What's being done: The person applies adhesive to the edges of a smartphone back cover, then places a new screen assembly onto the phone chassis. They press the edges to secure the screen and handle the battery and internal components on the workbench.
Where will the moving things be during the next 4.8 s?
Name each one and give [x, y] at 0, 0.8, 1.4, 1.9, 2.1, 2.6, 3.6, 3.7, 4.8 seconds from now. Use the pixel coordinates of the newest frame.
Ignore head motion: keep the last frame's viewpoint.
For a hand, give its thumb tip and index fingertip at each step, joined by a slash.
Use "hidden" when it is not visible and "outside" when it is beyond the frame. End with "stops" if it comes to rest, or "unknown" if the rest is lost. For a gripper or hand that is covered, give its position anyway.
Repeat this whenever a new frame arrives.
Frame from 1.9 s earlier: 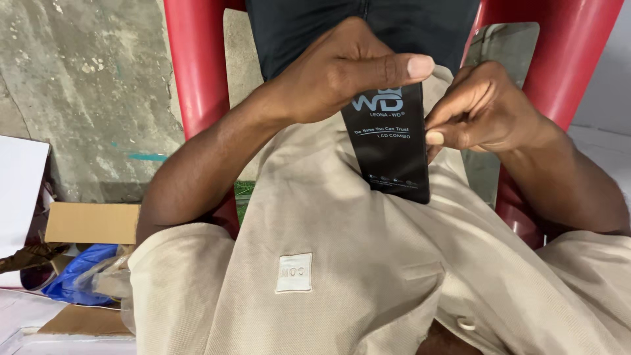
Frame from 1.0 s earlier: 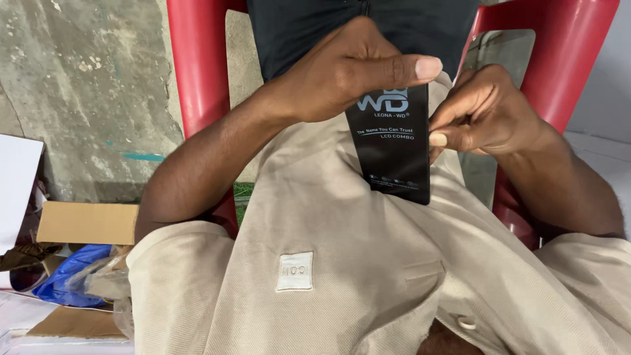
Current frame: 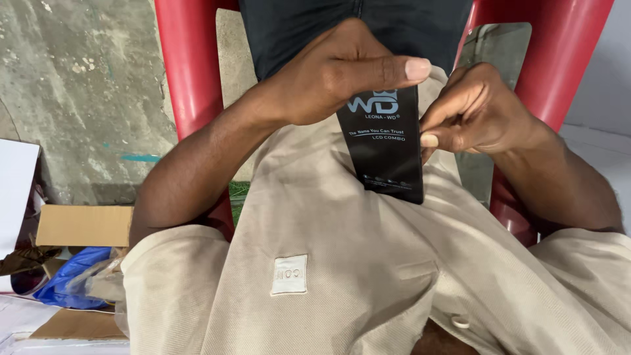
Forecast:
black smartphone with WD-printed screen: [383, 138] [385, 137] [385, 136] [385, 134] [385, 135] [383, 136] [392, 132] [393, 132] [400, 133]
left hand: [417, 70]/[346, 104] [416, 67]/[349, 105] [415, 65]/[344, 102] [418, 64]/[346, 100] [417, 63]/[346, 101] [409, 66]/[333, 97] [407, 73]/[342, 105] [407, 72]/[343, 106] [410, 75]/[395, 109]

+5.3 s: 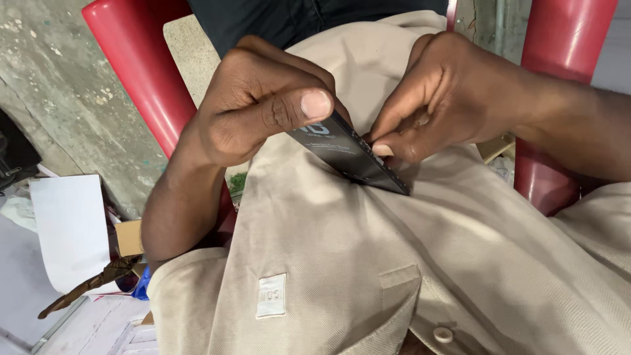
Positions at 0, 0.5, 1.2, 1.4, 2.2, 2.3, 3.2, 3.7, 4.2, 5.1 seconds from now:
black smartphone with WD-printed screen: [346, 148] [346, 148] [343, 147] [340, 147] [335, 152] stops
left hand: [323, 101]/[331, 129] [321, 97]/[330, 128] [319, 96]/[314, 128] [319, 92]/[284, 130] [319, 96]/[265, 134] [318, 99]/[271, 136] [316, 102]/[268, 141] stops
right hand: [385, 150]/[371, 146] [382, 153]/[371, 149] [382, 151]/[372, 146] [383, 146]/[375, 143] [387, 137]/[385, 138] [388, 138]/[385, 139] stops

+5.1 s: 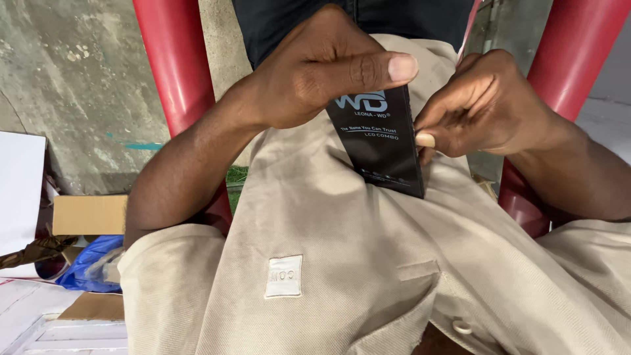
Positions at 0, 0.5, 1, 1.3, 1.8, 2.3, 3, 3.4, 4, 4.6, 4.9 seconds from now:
black smartphone with WD-printed screen: [377, 135] [377, 134] [377, 134] [381, 132] [384, 103] [382, 109] [389, 120] [391, 121] [396, 119] [398, 121] [402, 119]
left hand: [403, 67]/[319, 102] [403, 66]/[322, 106] [404, 65]/[324, 105] [394, 58]/[360, 107] outside/[409, 51] [404, 15]/[395, 60] [402, 41]/[372, 81] [404, 46]/[371, 81] [405, 47]/[380, 77] [405, 50]/[375, 80] [409, 47]/[387, 74]
right hand: [422, 136]/[418, 136] [423, 136]/[419, 135] [425, 135]/[418, 133] [429, 132]/[424, 125] [435, 106]/[424, 102] [428, 116]/[417, 108] [429, 133]/[416, 125] [428, 136]/[415, 130] stops

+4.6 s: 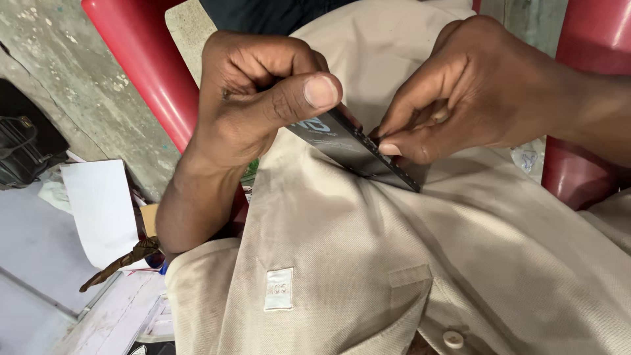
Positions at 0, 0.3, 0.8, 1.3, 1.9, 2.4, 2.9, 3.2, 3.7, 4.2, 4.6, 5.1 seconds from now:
black smartphone with WD-printed screen: [350, 146] [352, 146] [351, 145] [351, 145] [351, 144] [351, 144] [349, 146] [340, 145] [337, 150] stops
left hand: [326, 87]/[314, 114] [326, 86]/[322, 108] [326, 85]/[322, 109] [328, 86]/[314, 115] [330, 85]/[308, 117] [330, 87]/[312, 114] [332, 83]/[303, 121] [332, 84]/[302, 124] [331, 91]/[283, 131] [333, 92]/[284, 131] [332, 95]/[286, 129] [332, 95]/[281, 132]

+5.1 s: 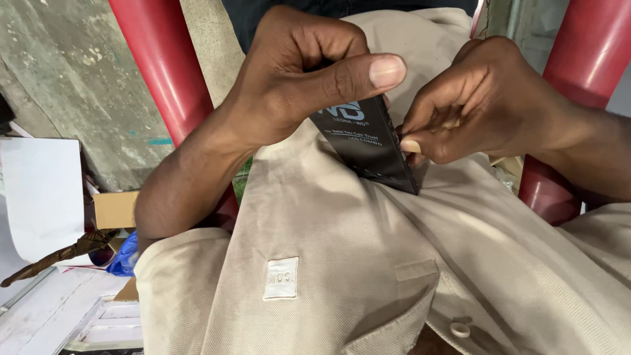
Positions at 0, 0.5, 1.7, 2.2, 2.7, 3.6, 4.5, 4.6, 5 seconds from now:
black smartphone with WD-printed screen: [363, 137] [362, 138] [337, 86] [341, 23] outside outside outside outside outside
left hand: [383, 71]/[315, 107] [382, 72]/[318, 106] outside/[314, 3] unknown
right hand: [412, 145]/[413, 145] [411, 147]/[412, 145] [420, 84]/[402, 74] [426, 22]/[409, 12] outside outside outside outside outside

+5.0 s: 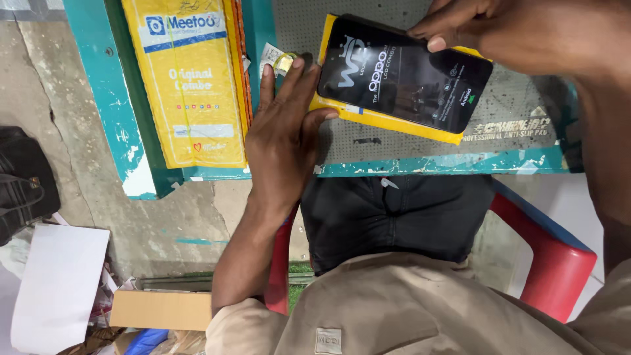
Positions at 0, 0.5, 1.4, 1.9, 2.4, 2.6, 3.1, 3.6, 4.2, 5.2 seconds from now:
black smartphone with WD-printed screen: [404, 74] [406, 97] stops
small yellow padded packet: [394, 83] [401, 88] [407, 111] [430, 84] stops
left hand: [327, 107]/[315, 71] [328, 113]/[316, 87] [318, 96]/[303, 78] [313, 138]/[304, 136] [320, 247]/[319, 252] [358, 256]/[370, 249] [447, 288]/[423, 247] [411, 230]/[411, 224] [400, 223]/[392, 200] outside
right hand: [438, 38]/[424, 32] [460, 13]/[447, 13] [491, 125]/[501, 85] [519, 114]/[523, 115] unknown

